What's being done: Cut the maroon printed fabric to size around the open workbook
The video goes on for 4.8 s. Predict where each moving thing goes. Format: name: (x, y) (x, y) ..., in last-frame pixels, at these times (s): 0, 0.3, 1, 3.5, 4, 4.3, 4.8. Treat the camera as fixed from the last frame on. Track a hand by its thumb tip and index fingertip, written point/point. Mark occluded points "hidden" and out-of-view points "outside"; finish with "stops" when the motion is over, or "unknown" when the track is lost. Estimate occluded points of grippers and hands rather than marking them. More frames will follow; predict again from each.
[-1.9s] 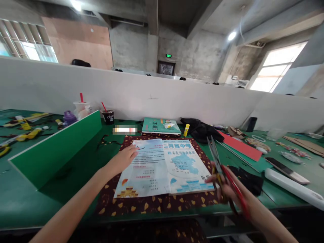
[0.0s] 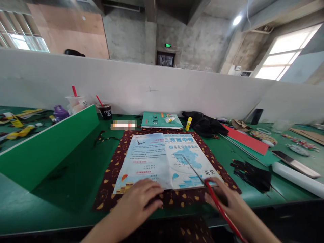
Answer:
red-handled scissors: (208, 185) (191, 154) (189, 156) stops
teal composition book: (161, 121) (161, 121) (159, 118) hidden hidden hidden (75, 172)
maroon printed fabric: (175, 198) (175, 198) (175, 198) (175, 198) (175, 198) (175, 198) (173, 187)
small yellow and white wrapper: (170, 119) (170, 119) (167, 117) (189, 138) stops
left hand: (159, 197)/(164, 188) (147, 133)/(147, 130) (146, 118)/(145, 121) unknown
right hand: (202, 191)/(200, 183) (193, 155)/(193, 151) (176, 121)/(169, 118) (139, 153)/(134, 146) (137, 149)/(134, 143) (182, 133)/(181, 135) (191, 134)/(193, 129)

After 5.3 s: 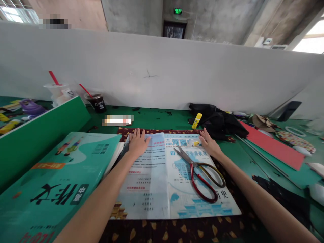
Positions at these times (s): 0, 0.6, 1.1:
maroon printed fabric: (170, 229) (177, 209) (177, 190)
open light-blue workbook: (167, 173) (175, 162) (175, 152)
left hand: (149, 136)/(143, 130) (157, 130)/(151, 125) (159, 127)/(155, 122)
right hand: (200, 136)/(204, 127) (203, 131)/(208, 123) (201, 125)/(206, 119)

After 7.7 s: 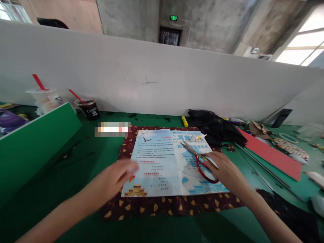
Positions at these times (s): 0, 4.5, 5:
left hand: (134, 166)/(138, 157) (156, 209)/(164, 205) (165, 218)/(163, 204)

